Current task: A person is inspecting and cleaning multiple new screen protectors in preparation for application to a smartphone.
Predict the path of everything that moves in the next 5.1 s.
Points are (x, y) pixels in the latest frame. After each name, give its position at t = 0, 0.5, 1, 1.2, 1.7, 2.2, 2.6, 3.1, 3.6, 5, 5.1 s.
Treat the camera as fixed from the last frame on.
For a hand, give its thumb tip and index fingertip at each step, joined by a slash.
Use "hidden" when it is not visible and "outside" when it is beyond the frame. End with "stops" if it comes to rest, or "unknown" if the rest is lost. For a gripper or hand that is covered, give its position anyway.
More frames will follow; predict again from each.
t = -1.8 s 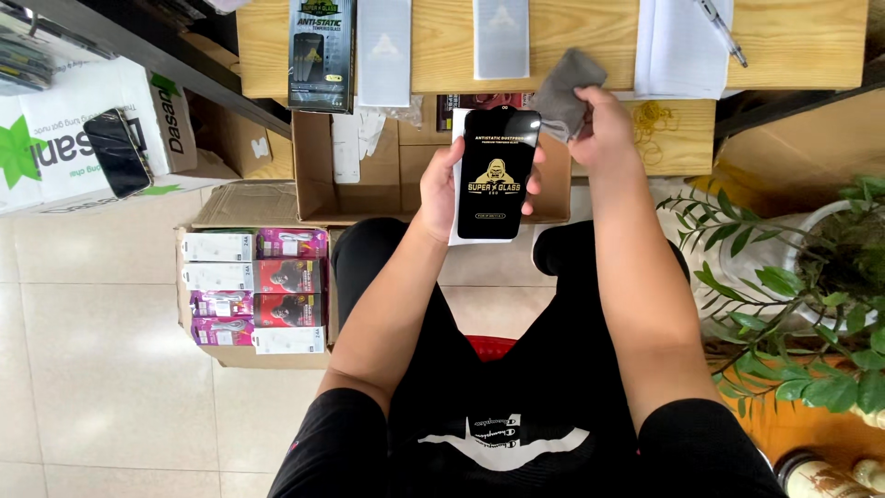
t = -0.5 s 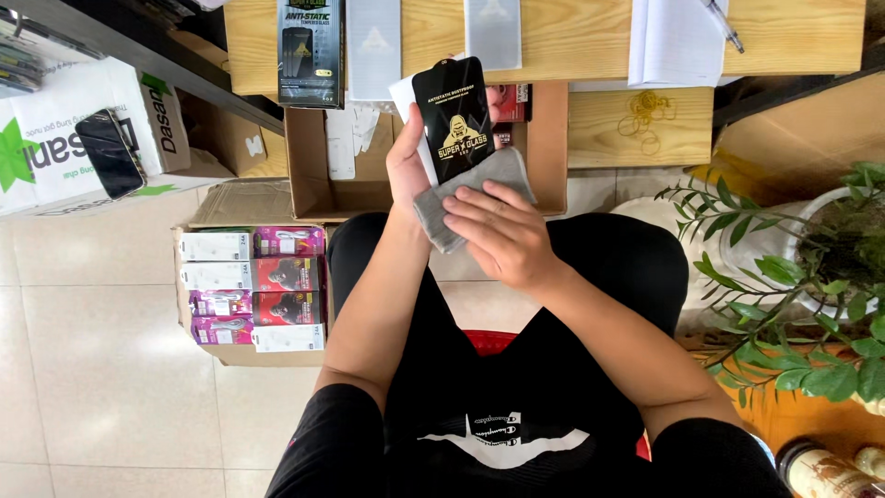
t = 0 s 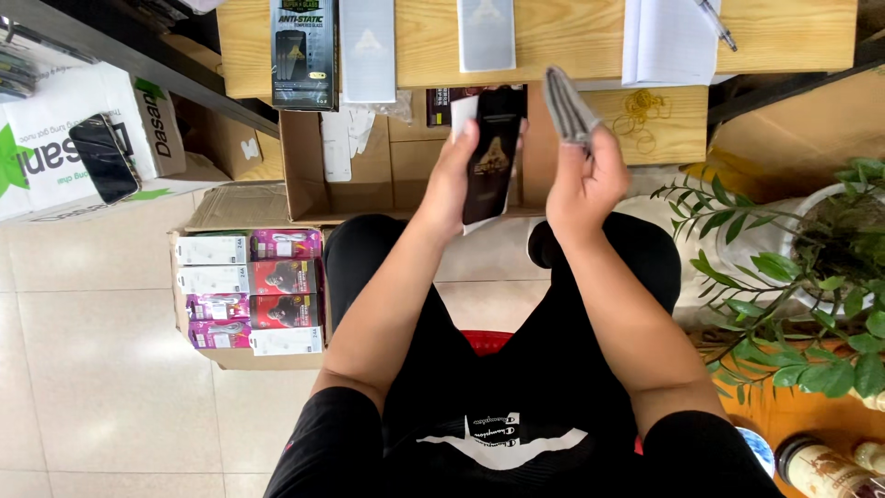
black screen protector with gold logo: (492, 156) (502, 177) (481, 158) (467, 133) (424, 118) (451, 145) (462, 155) (499, 178) (513, 190) (628, 92) (613, 97)
white translucent sleeve: (470, 155) (480, 178) (458, 168) (440, 156) (399, 137) (424, 152) (435, 158) (471, 174) (481, 190) (522, 178) (523, 184)
gray cleaning cloth: (568, 108) (528, 113) (499, 149) (478, 174) (451, 230) (581, 81) (574, 42) (583, 34) stops
left hand: (473, 122)/(513, 111) (489, 144)/(521, 123) (462, 121)/(494, 118) (433, 111)/(463, 75) (378, 90)/(400, 45) (409, 109)/(461, 71) (422, 116)/(483, 86) (474, 128)/(530, 133) (488, 139)/(549, 153) (530, 170)/(519, 180) (535, 177)/(527, 184)
right hand: (572, 139)/(572, 137) (545, 137)/(535, 107) (474, 183)/(463, 161) (470, 211)/(449, 189) (474, 236)/(454, 227) (579, 87)/(587, 55) (579, 61)/(603, 16) (538, 135)/(494, 106) (558, 177)/(486, 130) (719, 45)/(606, 47) (702, 44)/(594, 53)

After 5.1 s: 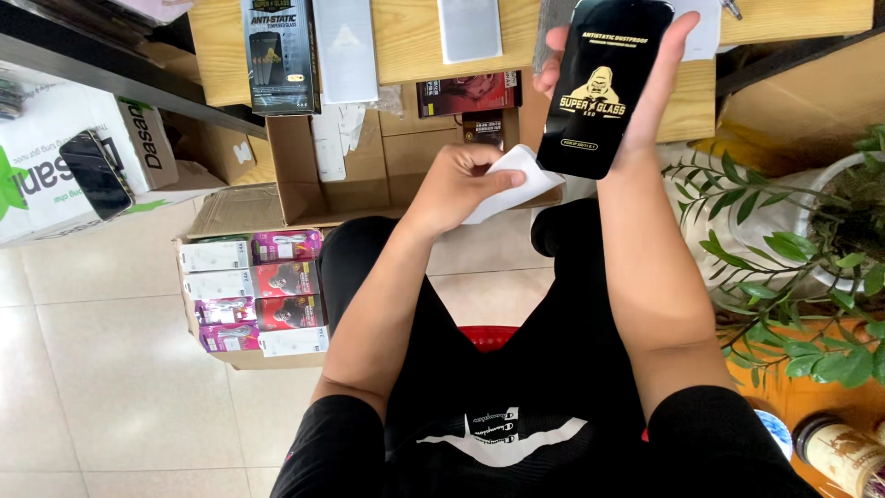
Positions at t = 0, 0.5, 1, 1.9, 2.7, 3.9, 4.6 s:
black screen protector with gold logo: (599, 90) (557, 90) (503, 104) hidden hidden hidden hidden
white translucent sleeve: (512, 184) (510, 204) (486, 178) (446, 120) (468, 105) (452, 105) (466, 102)
left hand: (524, 176)/(516, 184) (522, 175)/(531, 168) (494, 139)/(498, 139) (423, 100)/(409, 101) (460, 106)/(422, 99) (413, 96)/(376, 46) (461, 109)/(422, 117)
right hand: (694, 27)/(576, 43) (637, 30)/(559, 16) (535, 93)/(507, 74) (478, 150)/(491, 152) (473, 107)/(526, 101) (491, 105)/(491, 76) (477, 105)/(514, 100)

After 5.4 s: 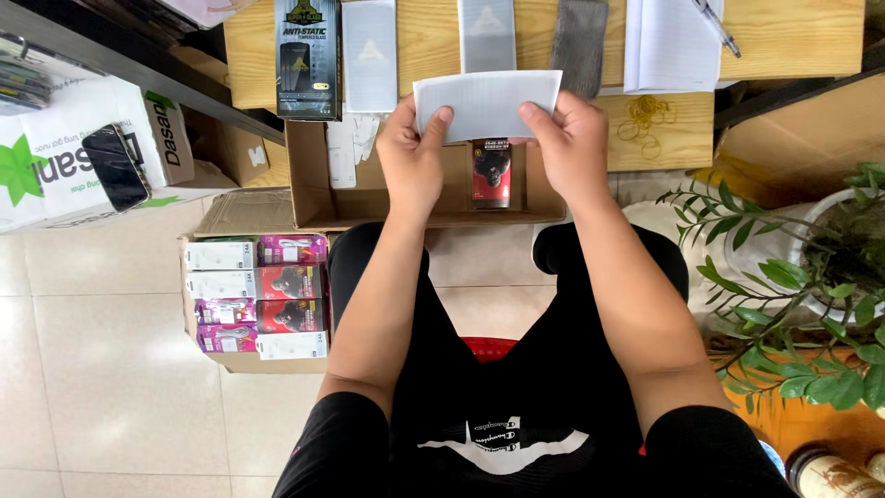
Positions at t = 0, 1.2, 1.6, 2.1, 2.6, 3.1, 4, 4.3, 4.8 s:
white translucent sleeve: (485, 107) (475, 26) (486, 14) stops
white translucent sleeve: (369, 54) (369, 54) (368, 59) (421, 61) (469, 85) (473, 97) (523, 153) (552, 184) (556, 202)
black screen protector with gold logo: hidden hidden hidden hidden hidden hidden (545, 84) (586, 111) (639, 88)
left hand: (443, 109)/(438, 96) (442, 126)/(433, 112) (366, 92)/(367, 122) (425, 108)/(425, 113) (410, 58)/(451, 45) (423, 70)/(525, 85) (486, 110)/(566, 157) (514, 141)/(590, 196) (540, 171)/(601, 199)
right hand: (524, 106)/(522, 109) (499, 84)/(483, 55) (493, 89)/(492, 61) (487, 98)/(491, 89) (484, 139)/(471, 140) (478, 151)/(476, 163) (612, 112)/(556, 49) (642, 125)/(592, 53) (740, 36)/outside

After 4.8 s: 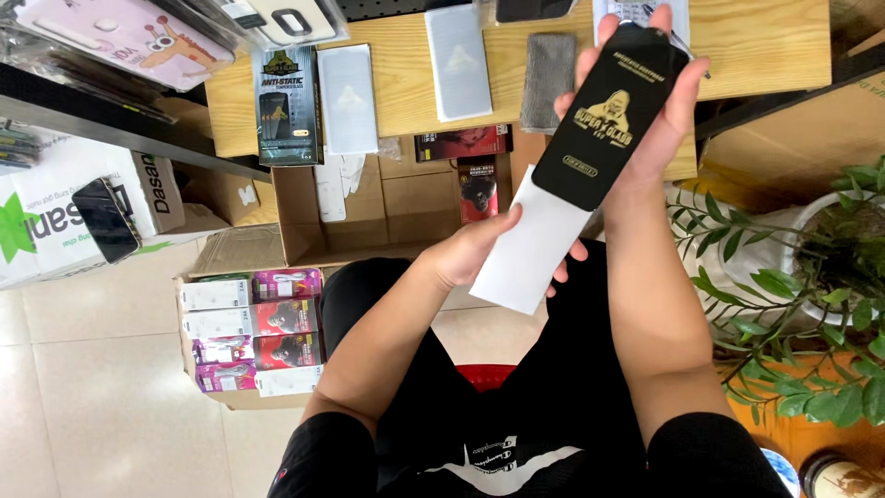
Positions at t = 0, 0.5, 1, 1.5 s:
white translucent sleeve: (532, 241) (488, 212) (459, 188) (448, 181)
black screen protector with gold logo: (610, 118) (503, 191) (482, 176) (471, 169)
left hand: (515, 208)/(581, 229) (462, 168)/(541, 182) (448, 161)/(513, 143) (436, 151)/(480, 135)
right hand: (703, 65)/(659, 13) (554, 137)/(510, 107) (538, 141)/(526, 70) (481, 199)/(463, 122)

